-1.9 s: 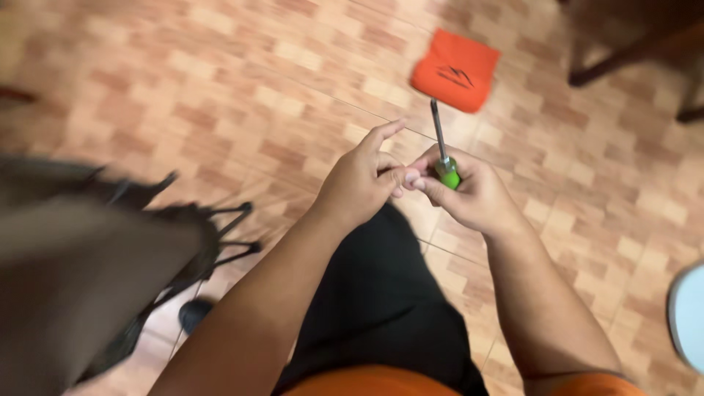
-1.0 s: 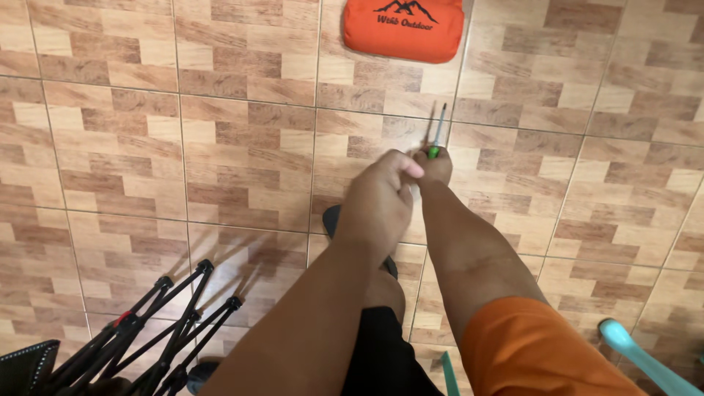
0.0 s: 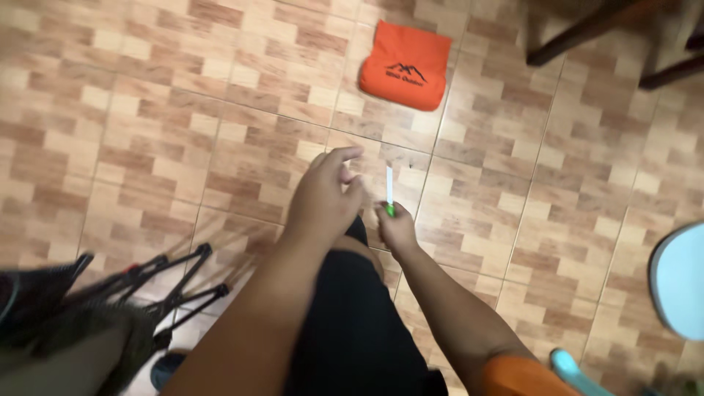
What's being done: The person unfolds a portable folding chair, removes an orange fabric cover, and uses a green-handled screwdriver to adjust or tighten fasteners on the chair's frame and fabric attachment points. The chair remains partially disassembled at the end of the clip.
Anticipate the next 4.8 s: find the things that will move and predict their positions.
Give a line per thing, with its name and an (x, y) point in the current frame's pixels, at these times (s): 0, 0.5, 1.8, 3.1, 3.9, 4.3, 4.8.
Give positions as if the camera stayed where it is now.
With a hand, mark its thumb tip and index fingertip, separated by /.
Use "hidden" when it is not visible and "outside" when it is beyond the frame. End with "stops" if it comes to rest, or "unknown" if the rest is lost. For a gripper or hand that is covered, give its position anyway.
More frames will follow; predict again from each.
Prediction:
green-handled screwdriver: (391, 204) (192, 203) hidden hidden hidden hidden hidden
brown and orange folding chair: (83, 324) (83, 324) outside outside outside outside outside
left hand: (359, 181)/(358, 151) outside outside unknown
right hand: (378, 207)/(377, 207) (196, 244)/(196, 223) unknown

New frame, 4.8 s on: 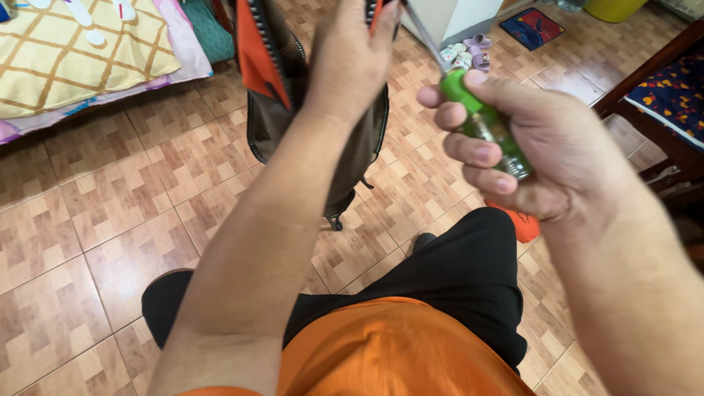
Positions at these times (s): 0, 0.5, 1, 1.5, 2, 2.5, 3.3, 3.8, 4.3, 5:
green-handled screwdriver: (453, 79) (456, 68) (460, 81) (475, 76) (476, 74) (471, 57) (466, 71) (465, 63) (466, 60) (473, 67)
brown and orange folding chair: (313, 99) (304, 94) (301, 98) (298, 95) (298, 94) (294, 98) (292, 99) (291, 97) (290, 100) (290, 92)
right hand: (481, 77)/(434, 97) (477, 64)/(435, 87) (470, 79)/(446, 101) (483, 88)/(497, 94) (471, 94)/(486, 62) (464, 81)/(490, 65) (466, 90)/(489, 85) (471, 98)/(482, 54) (474, 98)/(486, 56) (476, 98)/(495, 63)

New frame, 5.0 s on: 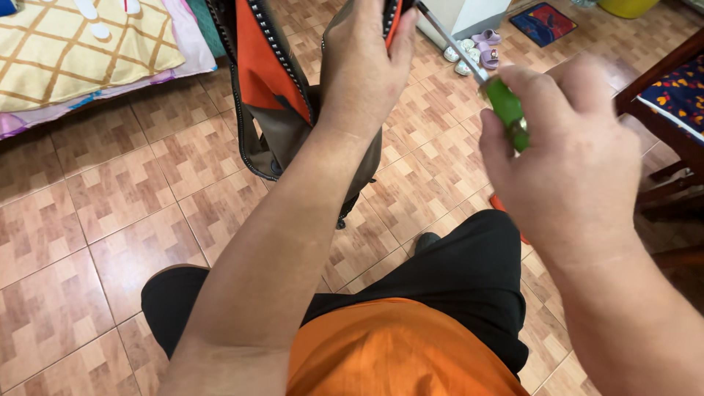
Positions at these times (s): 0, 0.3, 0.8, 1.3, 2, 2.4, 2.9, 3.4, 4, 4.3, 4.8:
green-handled screwdriver: (488, 82) (488, 94) (487, 92) (490, 87) (549, 101) (467, 93) (456, 97) hidden hidden hidden hidden
brown and orange folding chair: (303, 99) (308, 97) (309, 95) (320, 102) (332, 109) (332, 109) (332, 109) (306, 115) stops
left hand: (412, 10)/outside (422, 14)/outside (422, 32)/outside (417, 23)/(442, 34) (445, 76)/(473, 86) (467, 288)/(516, 227) (449, 137)/(455, 141) (420, 23)/(442, 21) (425, 21)/(452, 14) (429, 18)/(453, 17) (427, 22)/(447, 34)
right hand: (490, 112)/(511, 80) (501, 129)/(511, 101) (496, 130)/(514, 96) (494, 135)/(509, 86) (543, 129)/(549, 116) (474, 90)/(462, 93) (447, 97)/(440, 106) (461, 29)/(438, 29) (457, 47)/(445, 22) (458, 41)/(438, 23) (472, 71)/(482, 57)

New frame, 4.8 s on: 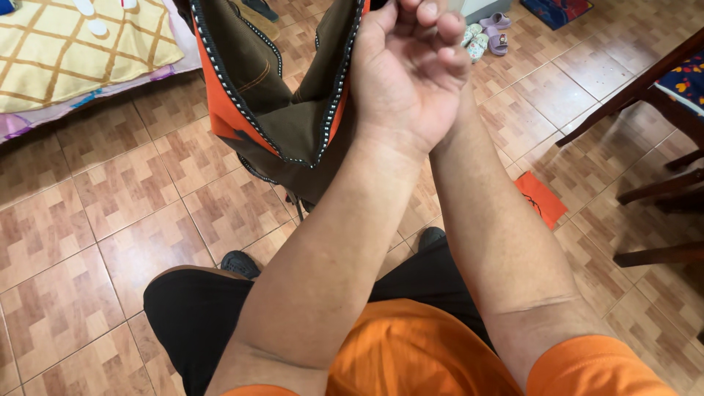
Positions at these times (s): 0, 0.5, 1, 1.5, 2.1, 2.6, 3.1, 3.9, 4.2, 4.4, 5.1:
green-handled screwdriver: hidden hidden (469, 90) (531, 201) (510, 262) (496, 259) (504, 276) (412, 83) (366, 21) (363, 34) (350, 87)
brown and orange folding chair: (288, 112) (285, 113) (332, 200) (332, 200) (332, 200) (332, 200) (332, 200) (236, 145) (249, 152) (256, 151) (228, 121)
left hand: outside/(410, 7) outside/(390, 21) (432, 122)/(433, 142) (511, 206)/(498, 214) (523, 249)/(516, 229) (521, 254)/(519, 236) (515, 235)/(507, 228) (377, 174)/(375, 178) (359, 156)/(331, 150) (357, 143)/(343, 138) (239, 150)/(236, 142)
right hand: (448, 44)/(457, 27) (443, 43)/(451, 38) (450, 108)/(445, 108) (513, 212)/(513, 211) (502, 258)/(499, 264) (489, 258)/(489, 263) (494, 271)/(493, 278) (398, 100)/(396, 93) (351, 34)/(349, 16) (339, 31)/(335, 21) (340, 114)/(333, 81)

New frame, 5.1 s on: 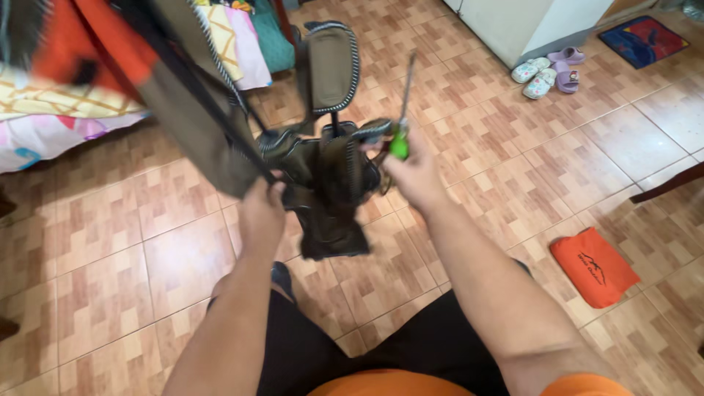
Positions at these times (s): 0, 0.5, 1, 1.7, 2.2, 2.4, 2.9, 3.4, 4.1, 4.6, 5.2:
green-handled screwdriver: (401, 132) (397, 181) (390, 221) (382, 225) (382, 228) (381, 227) (382, 226) (390, 218) (387, 216) (377, 231) (378, 235)
brown and orange folding chair: (280, 143) (260, 164) (259, 179) (265, 181) stops
left hand: (280, 183)/(278, 174) (271, 194)/(235, 186) (344, 159)/(339, 130) (347, 167)/(346, 144) (351, 169)/(347, 146) (350, 169)/(347, 146) (351, 168)/(346, 146) (349, 167)/(346, 145) (346, 167)/(345, 142) (348, 170)/(346, 145) (350, 177)/(349, 149)
right hand: (386, 159)/(383, 124) (380, 193)/(383, 171) (395, 235)/(387, 219) (389, 236)/(373, 226) (390, 236)/(370, 229) (391, 236)/(370, 229) (391, 236)/(373, 228) (384, 230)/(383, 225) (384, 232)/(391, 208) (386, 252)/(371, 238) (387, 251)/(361, 240)

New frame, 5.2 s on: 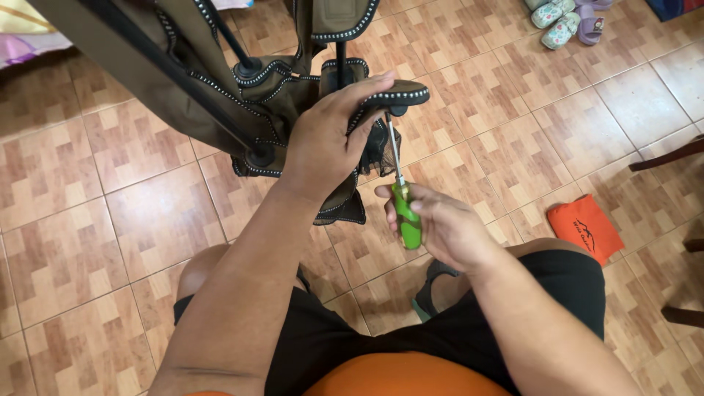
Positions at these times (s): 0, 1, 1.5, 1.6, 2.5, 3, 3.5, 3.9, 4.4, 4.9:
green-handled screwdriver: (401, 187) (404, 185) (407, 187) (407, 190) (401, 185) (410, 183) (416, 177) (417, 174) (421, 174) (425, 182)
brown and orange folding chair: (275, 110) (273, 113) (275, 114) (275, 114) (276, 112) (272, 111) (301, 104) (309, 98) (301, 104) (291, 104)
left hand: (382, 112)/(387, 73) (381, 108)/(386, 73) (383, 112)/(390, 74) (379, 111)/(392, 75) (381, 111)/(387, 72) (373, 133)/(339, 93) (420, 128)/(399, 112) (403, 101)/(407, 96) (393, 95)/(408, 96) (394, 95)/(398, 91)
right hand: (413, 206)/(379, 191) (409, 192)/(383, 198) (407, 187)/(383, 197) (418, 185)/(385, 215) (408, 203)/(389, 191) (418, 202)/(406, 187) (423, 196)/(410, 175) (425, 198)/(409, 178) (412, 203)/(427, 174) (421, 201)/(427, 186)

